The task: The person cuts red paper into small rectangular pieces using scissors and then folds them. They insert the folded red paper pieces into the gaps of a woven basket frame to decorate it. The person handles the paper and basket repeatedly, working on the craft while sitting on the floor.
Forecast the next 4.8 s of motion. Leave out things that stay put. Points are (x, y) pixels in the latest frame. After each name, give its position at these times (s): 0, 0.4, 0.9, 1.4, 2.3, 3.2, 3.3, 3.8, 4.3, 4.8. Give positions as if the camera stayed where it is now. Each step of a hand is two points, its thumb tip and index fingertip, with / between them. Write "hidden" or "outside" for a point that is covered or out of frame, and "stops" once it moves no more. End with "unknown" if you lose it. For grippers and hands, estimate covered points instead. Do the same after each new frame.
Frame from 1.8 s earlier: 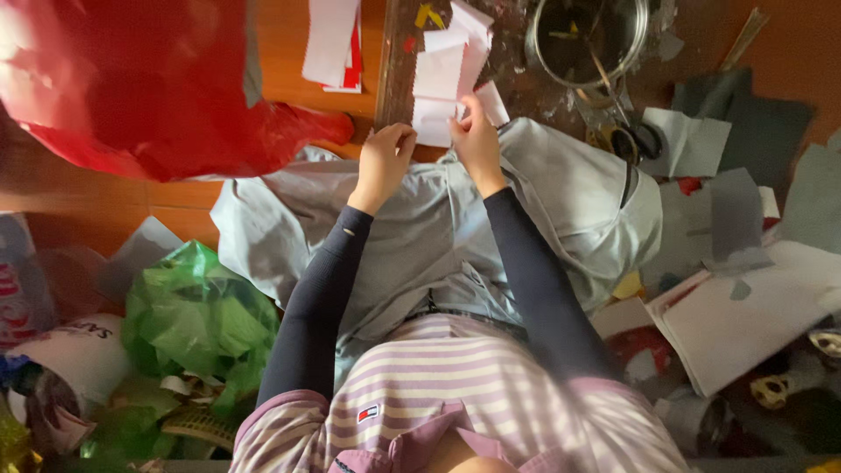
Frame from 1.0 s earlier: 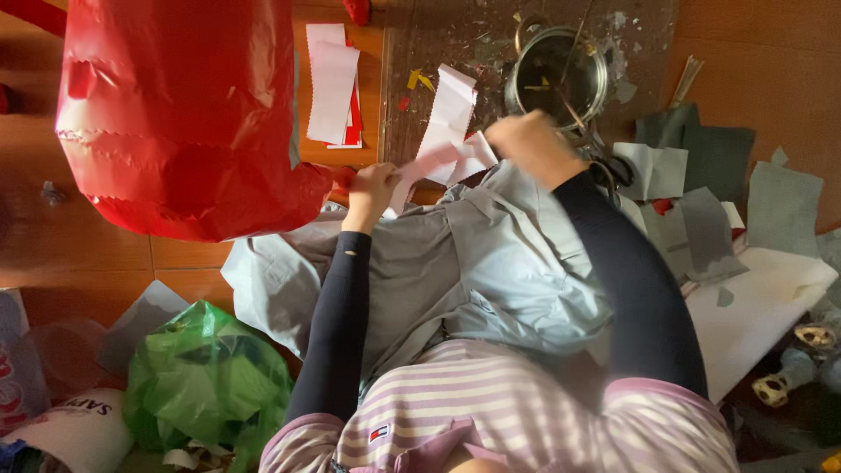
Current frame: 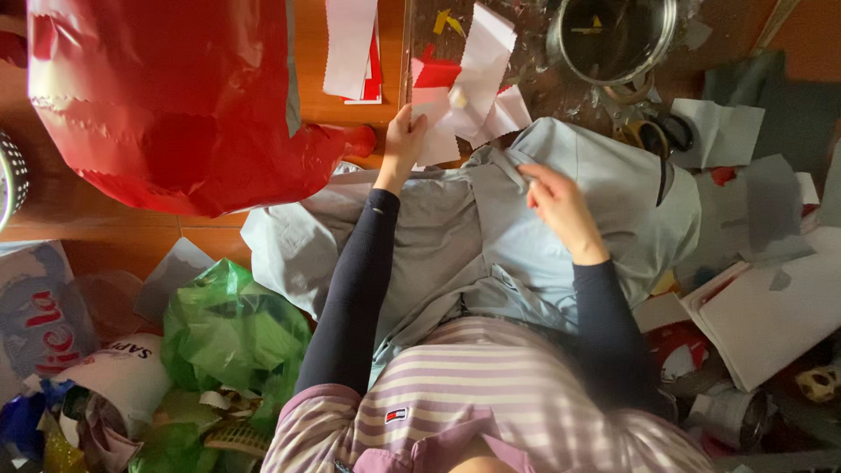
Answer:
wooden glue brush: (493, 142) (466, 126) (451, 76) (471, 79) (479, 192) (613, 61) stops
red paper strip with white back: (435, 108) (443, 111) (443, 100) (445, 98) (429, 87) (453, 146) (451, 146) (354, 82) outside outside
left hand: (424, 119)/(424, 114) (428, 127)/(427, 127) (438, 137)/(440, 131) (434, 140)/(440, 137) (422, 121)/(433, 116) (425, 149)/(432, 133) (441, 167)/(421, 126) (276, 112)/(243, 90) outside outside
right hand: (533, 182)/(519, 172) (497, 167)/(487, 145) (488, 125)/(474, 100) (487, 132)/(478, 104) (493, 227)/(491, 217) (465, 157)/(457, 147) (462, 145)/(451, 134) (443, 93)/(423, 71) outside outside

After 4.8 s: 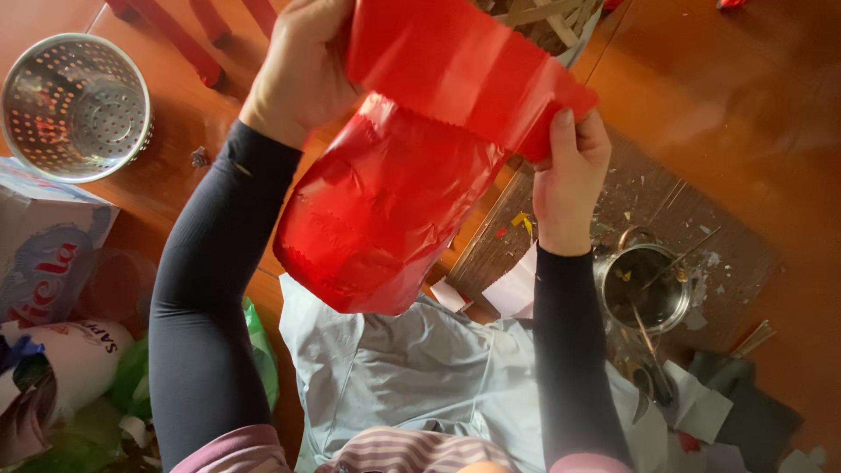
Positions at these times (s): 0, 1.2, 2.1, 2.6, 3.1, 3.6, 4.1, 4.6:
bamboo animal frame partly covered in red paper: (401, 164) (418, 156) (374, 273) (369, 255) (414, 228) (373, 164) (440, 221) (416, 190)
red paper strip with white back: (467, 72) (463, 80) (368, 255) (359, 218) hidden hidden hidden hidden
left hand: outside (404, 11)/(447, 27) (330, 197)/(370, 194) (305, 199)/(347, 192) (356, 237)/(360, 188) (292, 271)/(278, 257) (325, 253)/(303, 223) (325, 225)/(305, 206)
right hand: (567, 116)/(550, 109) (530, 123)/(513, 86) (427, 341)/(438, 270) (421, 327)/(427, 259) (457, 247)/(464, 224) (463, 250)/(462, 244) (447, 210)/(448, 208) (423, 216)/(423, 215)

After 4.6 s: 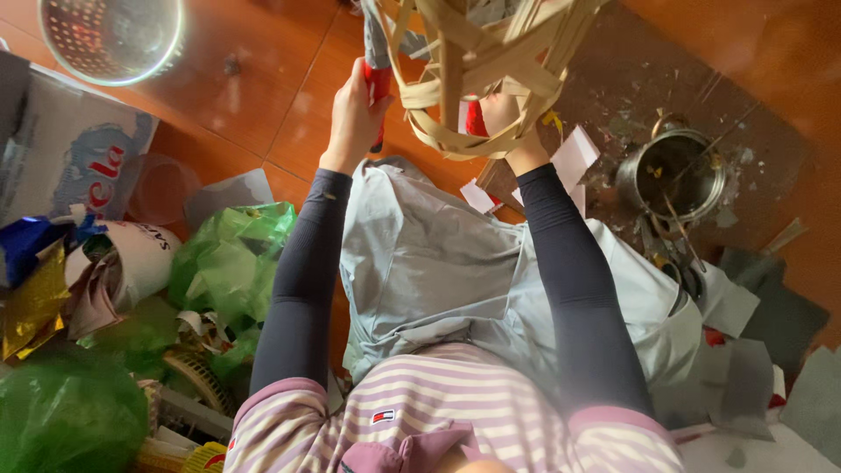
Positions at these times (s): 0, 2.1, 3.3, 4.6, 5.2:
bamboo animal frame partly covered in red paper: (473, 59) (355, 48) outside stops
wooden glue brush: (678, 223) (678, 223) (678, 223) (629, 178) (562, 138)
red paper strip with white back: (573, 158) (573, 158) (526, 163) (538, 154) (539, 151)
red paper strip with white back: hidden hidden hidden (605, 136) (621, 114)
left hand: (389, 93)/(372, 70) (355, 64)/(331, 41) (532, 201)/(555, 174) (510, 174)/(511, 166) (507, 177)/(503, 161)
right hand: (478, 89)/(476, 93) (650, 112)/(656, 103) (538, 202)/(538, 196) (605, 220)/(598, 209) (565, 192)/(566, 161)

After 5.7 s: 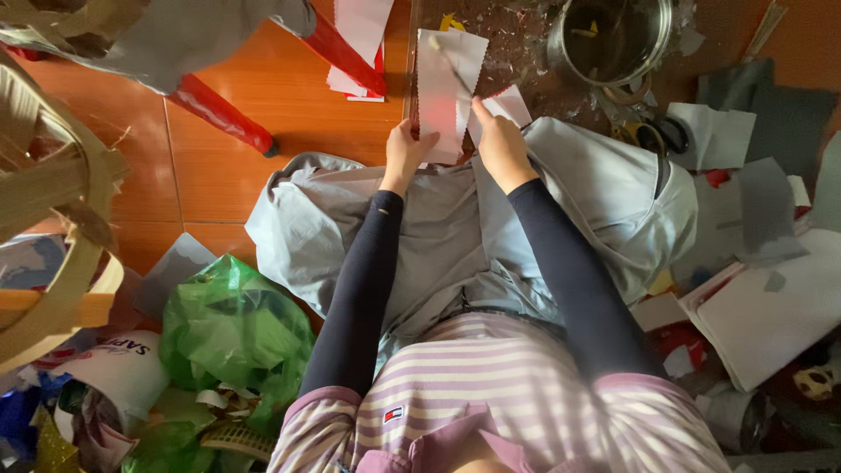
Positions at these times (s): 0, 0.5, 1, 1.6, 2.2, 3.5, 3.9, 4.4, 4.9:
bamboo animal frame partly covered in red paper: (112, 53) (112, 53) (112, 53) (112, 53) (112, 53) (112, 53) outside (174, 2) (115, 19)
wooden glue brush: (457, 74) (464, 158) (455, 184) (468, 192) hidden (565, 89) stops
red paper strip with white back: (442, 95) (440, 97) (445, 105) (445, 104) (446, 118) (66, 104) outside (37, 84) (110, 69)
left hand: (434, 135)/(424, 130) (425, 130)/(431, 133) (422, 127)/(426, 130) (419, 126)/(429, 126) (414, 114)/(441, 109) (18, 49)/(14, 36) outside outside (11, 10)/outside
right hand: (492, 132)/(479, 96) (493, 202)/(483, 182) (481, 231)/(474, 212) (480, 244)/(476, 221) (543, 119)/(549, 78) (283, 27)/(268, 10) (245, 8)/outside (235, 1)/outside outside

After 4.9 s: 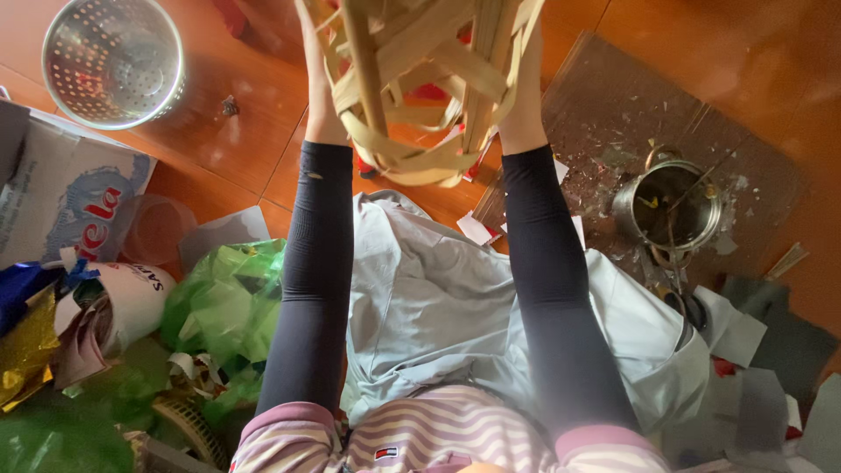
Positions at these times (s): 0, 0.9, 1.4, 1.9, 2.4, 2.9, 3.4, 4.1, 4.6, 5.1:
bamboo animal frame partly covered in red paper: (427, 66) (412, 87) (371, 72) stops
wooden glue brush: (674, 260) (674, 260) (674, 260) (687, 254) (698, 248) (657, 238) (658, 230) (557, 187) (525, 289) (539, 271)
red paper strip with white back: (427, 92) (416, 79) (462, 70) (511, 60) stops
red paper strip with white back: (560, 171) (560, 171) (539, 176) (537, 193) (532, 202) (533, 203) (529, 201) (526, 199) (513, 219) (511, 218)
left hand: (349, 27)/(342, 7) (342, 63)/(343, 39) (397, 164)/(399, 151) (499, 216)/(504, 226) (508, 218)/(515, 222) (514, 230)/(518, 226) (507, 225)/(514, 224) (501, 229)/(508, 226) (492, 228)/(503, 230) (491, 228)/(499, 230)
right hand: (496, 16)/outside (467, 76)/(476, 63) (513, 205)/(526, 184) (514, 236)/(514, 223) (680, 264)/(690, 260) (635, 277)/(642, 270) (622, 264)/(612, 255) (554, 241)/(556, 212) (526, 323)/(527, 300) (542, 313)/(546, 291)

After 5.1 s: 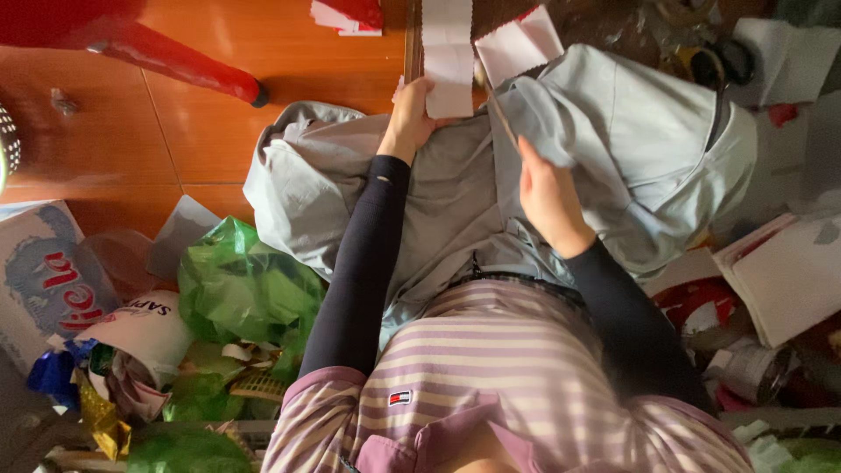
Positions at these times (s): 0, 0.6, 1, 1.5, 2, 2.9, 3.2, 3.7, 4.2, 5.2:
bamboo animal frame partly covered in red paper: (79, 24) (79, 24) (79, 24) (79, 24) (79, 24) outside outside outside (152, 59) outside
wooden glue brush: (501, 116) (486, 9) outside outside stops
red paper strip with white back: (448, 53) (448, 38) (461, 35) (453, 90) (291, 103) outside outside outside hidden hidden
folded red and white paper piece: (518, 46) (518, 46) (518, 46) (518, 46) (518, 46) hidden hidden hidden hidden (462, 37)
left hand: (431, 82)/(443, 76) (432, 82)/(444, 73) (446, 76)/(459, 67) (428, 89)/(418, 67) (200, 177)/(182, 177) outside outside outside outside (456, 96)/(443, 51)
right hand: (524, 165)/(519, 135) (505, 65)/(495, 27) (689, 25)/outside (474, 89)/(473, 87) outside outside outside outside outside (478, 52)/(462, 43)

